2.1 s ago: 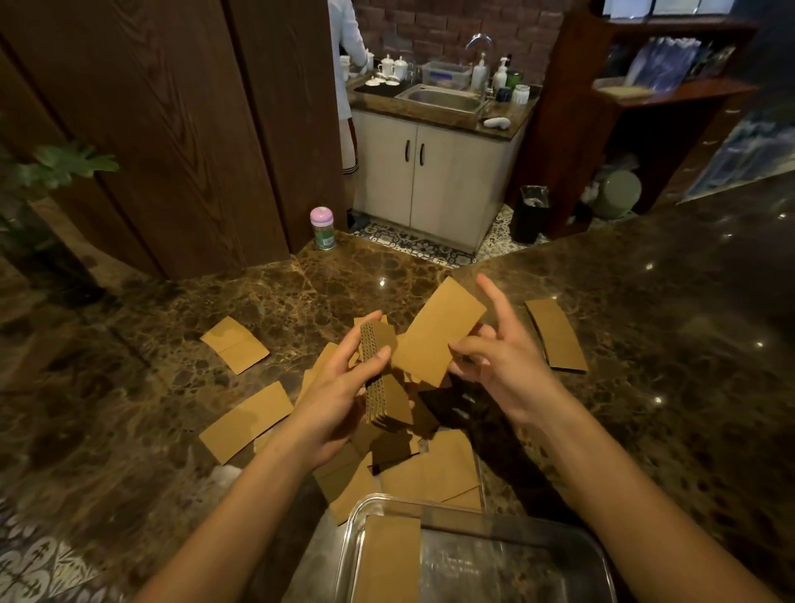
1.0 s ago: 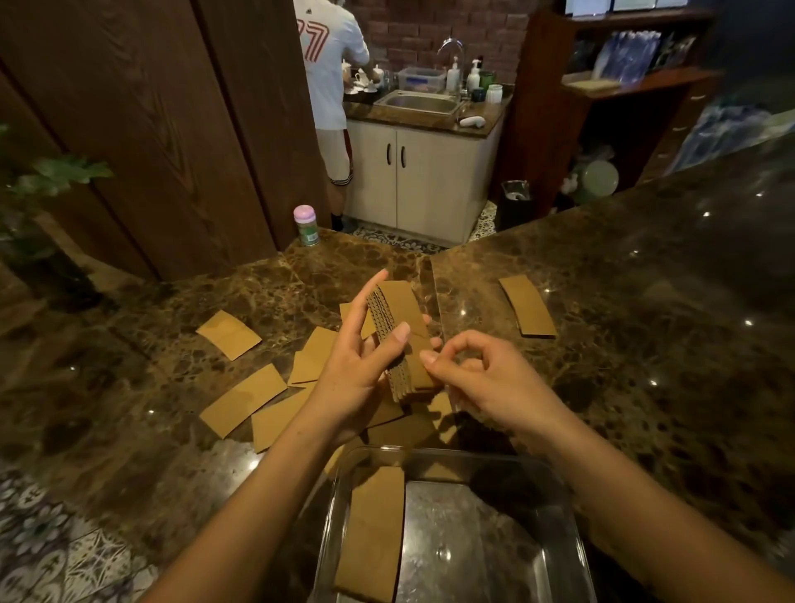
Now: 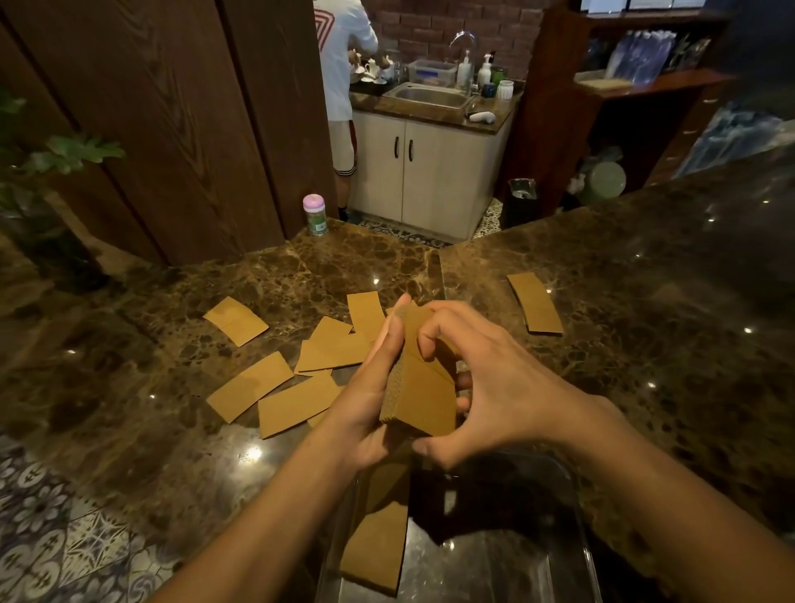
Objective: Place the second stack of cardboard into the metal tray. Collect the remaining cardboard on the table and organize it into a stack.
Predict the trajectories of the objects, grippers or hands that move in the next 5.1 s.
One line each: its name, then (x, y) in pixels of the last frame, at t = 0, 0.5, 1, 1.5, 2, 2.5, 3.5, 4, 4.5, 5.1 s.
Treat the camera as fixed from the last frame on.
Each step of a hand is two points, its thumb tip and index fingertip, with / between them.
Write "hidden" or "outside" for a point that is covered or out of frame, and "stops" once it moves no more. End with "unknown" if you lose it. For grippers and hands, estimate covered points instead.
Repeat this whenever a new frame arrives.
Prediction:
stack of brown cardboard sleeves: (420, 373) (432, 382) (455, 542) (428, 542) (430, 530) (429, 531) (433, 517) stops
stack of brown cardboard sleeves: (298, 403) (298, 403) (298, 403) (298, 403) (298, 403) (298, 403) (310, 393) (306, 366) (359, 346) (364, 355)
brown cardboard sleeves: (419, 418) (419, 418) (419, 418) (419, 418) (419, 418) (419, 418) (414, 410) (460, 352) (451, 310) (438, 311)
left hand: (415, 326)/(425, 294) (399, 321)/(450, 341) (395, 581)/(418, 507) outside/(380, 582) outside/(383, 570) outside/(394, 534) (325, 433)/(311, 366) (304, 351)/(322, 348) (373, 364)/(376, 333) (392, 357)/(388, 327)
right hand: (416, 449)/(422, 354) (431, 459)/(438, 358) outside/(434, 521) outside/(419, 509) outside/(415, 504) (428, 596)/(422, 515) (407, 431)/(450, 379) (456, 355)/(453, 337) (453, 303)/(453, 290) (459, 301)/(452, 293)

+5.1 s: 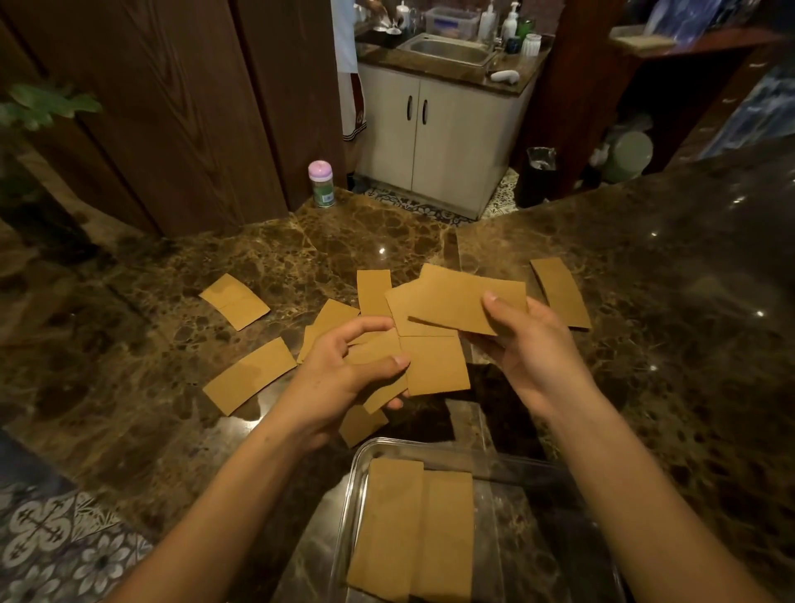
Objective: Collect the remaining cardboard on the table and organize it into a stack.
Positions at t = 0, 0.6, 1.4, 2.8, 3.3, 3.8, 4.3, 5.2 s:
stack of brown cardboard sleeves: (379, 367) (384, 369) (391, 359) (299, 387) (299, 385) (363, 341) (362, 319) (427, 309)
brown cardboard sleeves: (460, 305) (452, 319) (457, 295) hidden hidden hidden hidden hidden
brown cardboard sleeves: hidden hidden hidden (368, 379) (386, 374) (427, 320) (463, 313) (475, 325)
left hand: (408, 361)/(404, 325) (413, 383)/(409, 330) (385, 351)/(373, 313) (307, 338)/(311, 336) (301, 335)/(304, 326) (418, 326)/(394, 280) (381, 304)/(367, 243) (438, 333)/(470, 296)
right hand: (487, 297)/(478, 288) (461, 323)/(447, 301) (464, 299)/(483, 247) (351, 382)/(412, 334) (386, 374)/(388, 353) (426, 322)/(423, 299) (463, 285)/(451, 281) (468, 290)/(448, 292)

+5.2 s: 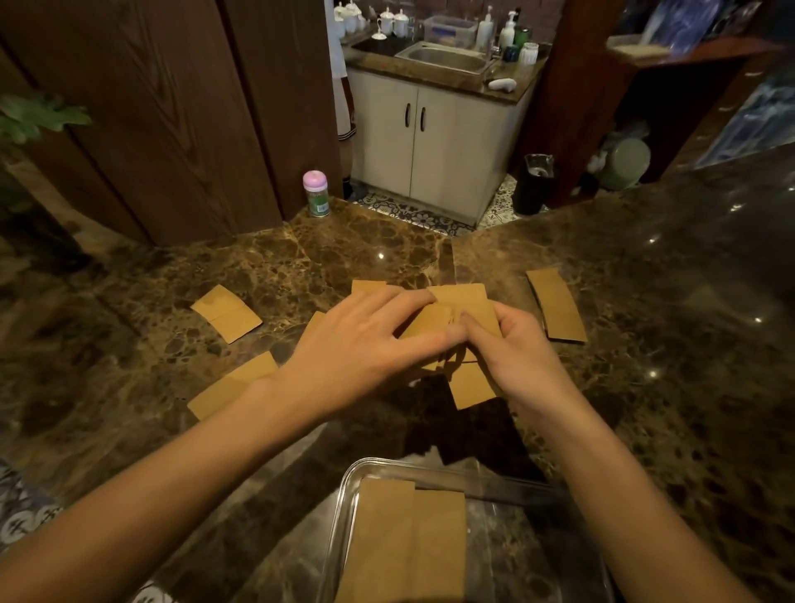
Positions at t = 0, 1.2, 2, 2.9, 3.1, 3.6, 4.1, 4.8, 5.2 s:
stack of brown cardboard sleeves: (416, 329) (397, 354) (395, 353) (403, 344) (412, 342) (401, 346) (417, 362) (423, 365) (430, 383)
brown cardboard sleeves: (467, 342) (488, 311) (447, 325) (451, 337) hidden hidden hidden hidden hidden
left hand: (428, 351)/(461, 315) (412, 316)/(412, 291) (417, 311)/(410, 274) (432, 300)/(424, 275) (428, 288)/(427, 274) (407, 282)/(422, 281) (410, 288)/(460, 318) (414, 296)/(456, 319) (417, 304)/(476, 337)
right hand: (459, 307)/(439, 309) (476, 288)/(467, 275) (441, 297)/(427, 287) (450, 296)/(438, 314) (434, 296)/(423, 307) (393, 370)/(402, 313) (409, 438)/(417, 346) (419, 452)/(427, 349) (424, 477)/(432, 368)

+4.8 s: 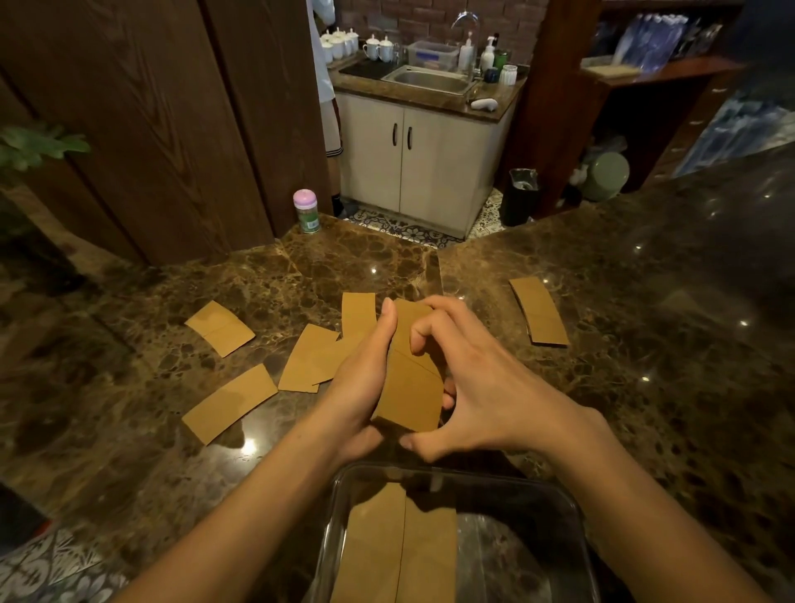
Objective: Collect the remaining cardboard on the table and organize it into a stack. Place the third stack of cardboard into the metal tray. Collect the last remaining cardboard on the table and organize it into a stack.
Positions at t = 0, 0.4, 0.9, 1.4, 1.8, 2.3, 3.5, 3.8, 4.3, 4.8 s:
stack of brown cardboard sleeves: (410, 369) (417, 385) (512, 466) (435, 567) (427, 563) (431, 558) (434, 525) stops
stack of brown cardboard sleeves: (230, 403) (230, 403) (230, 403) (230, 403) (230, 403) (230, 403) (243, 387) (246, 388) (279, 363) (331, 338)
brown cardboard sleeve: (411, 348) (411, 348) (411, 348) (411, 348) (411, 348) (411, 348) (403, 336) (405, 335) (411, 327) (403, 319)
left hand: (397, 303)/(439, 324) (400, 310)/(456, 339) (451, 504)/(451, 485) outside outside/(378, 595) outside/(403, 575) (274, 409)/(258, 357) (261, 406)/(240, 357) (273, 361)/(277, 328) (345, 307)/(367, 313)
right hand: (406, 450)/(411, 353) (411, 472)/(416, 369) outside/(512, 453) outside/(425, 547) outside/(412, 535) outside/(409, 525) (402, 358)/(421, 338) (390, 339)/(431, 321) (408, 323)/(417, 315) (398, 313)/(404, 300)

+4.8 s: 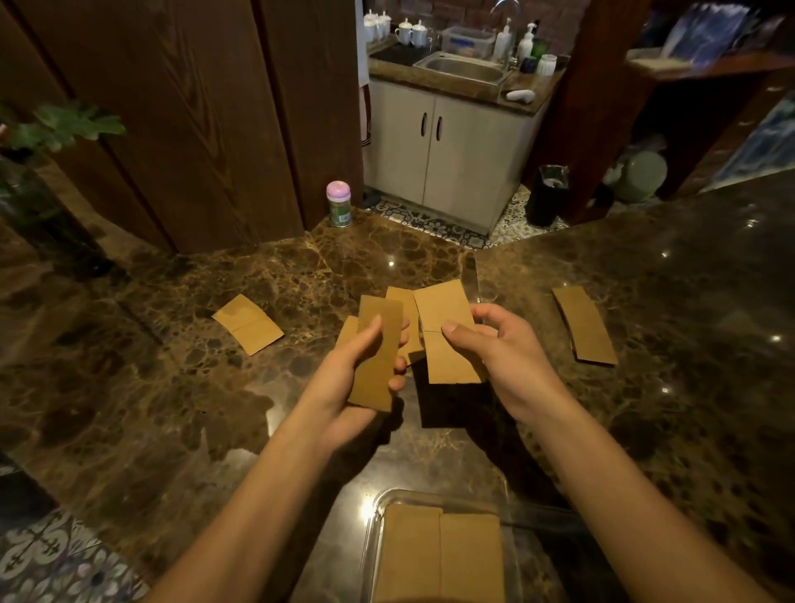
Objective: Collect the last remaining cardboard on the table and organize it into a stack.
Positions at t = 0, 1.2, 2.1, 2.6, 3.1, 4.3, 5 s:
stack of brown cardboard sleeves: (375, 352) (480, 352) (514, 316) (478, 331) (430, 320) (337, 371) (380, 343)
brown cardboard sleeve: hidden (386, 349) (432, 353) (420, 320) hidden hidden hidden
brown cardboard sleeve: (405, 317) (405, 317) (405, 317) hidden hidden (399, 307) (423, 333)
left hand: (391, 317)/(410, 322) (409, 358)/(394, 355) (431, 364)/(434, 326) (453, 335)/(450, 307) (432, 293)/(434, 267) (342, 332)/(349, 323) (406, 319)/(393, 293)
right hand: (444, 325)/(449, 310) (479, 347)/(486, 327) (509, 313)/(505, 281) (479, 327)/(464, 291) (416, 365)/(440, 280) (386, 320)/(426, 297) (437, 335)/(430, 328)

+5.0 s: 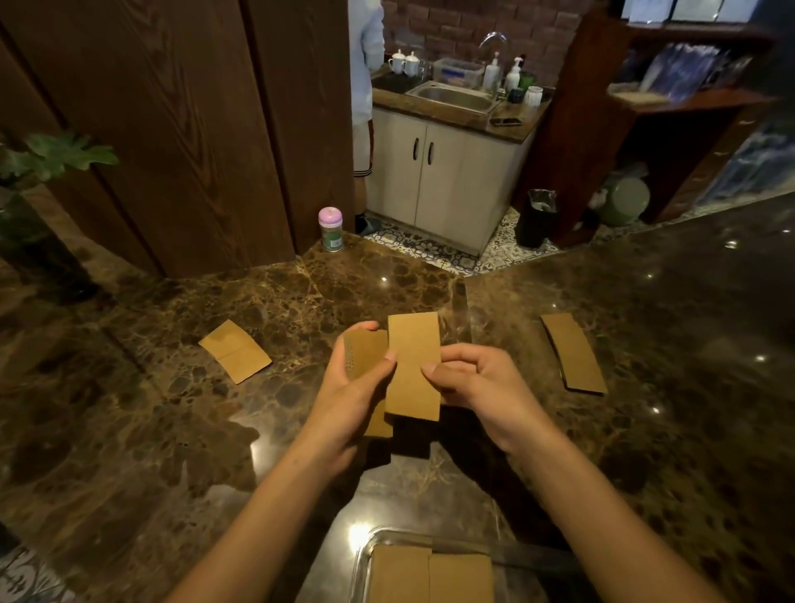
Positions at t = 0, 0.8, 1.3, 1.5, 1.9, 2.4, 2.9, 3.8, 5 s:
stack of brown cardboard sleeves: (369, 379) (263, 374) (191, 397) (195, 393) (238, 388) (313, 373) (319, 397) (374, 404) (514, 526)
brown cardboard sleeve: (345, 393) (345, 393) (345, 393) (345, 393) (345, 393) (345, 393) (327, 392) hidden hidden
brown cardboard sleeve: (235, 351) (235, 351) (229, 344) (230, 342) (323, 319) (377, 365) (370, 370) hidden hidden
left hand: (396, 352)/(383, 325) (281, 360)/(280, 340) (211, 385)/(208, 362) (213, 385)/(212, 363) (256, 383)/(255, 359) (326, 368)/(328, 351) (336, 376)/(323, 351) (380, 343)/(398, 342) (531, 443)/(545, 431)
right hand: (426, 367)/(420, 359) (317, 384)/(333, 378) (217, 358)/(265, 322) (224, 362)/(260, 332) (303, 334)/(320, 318) (365, 360)/(364, 363) (367, 365)/(357, 366) (361, 461)/(386, 345) outside/(515, 464)

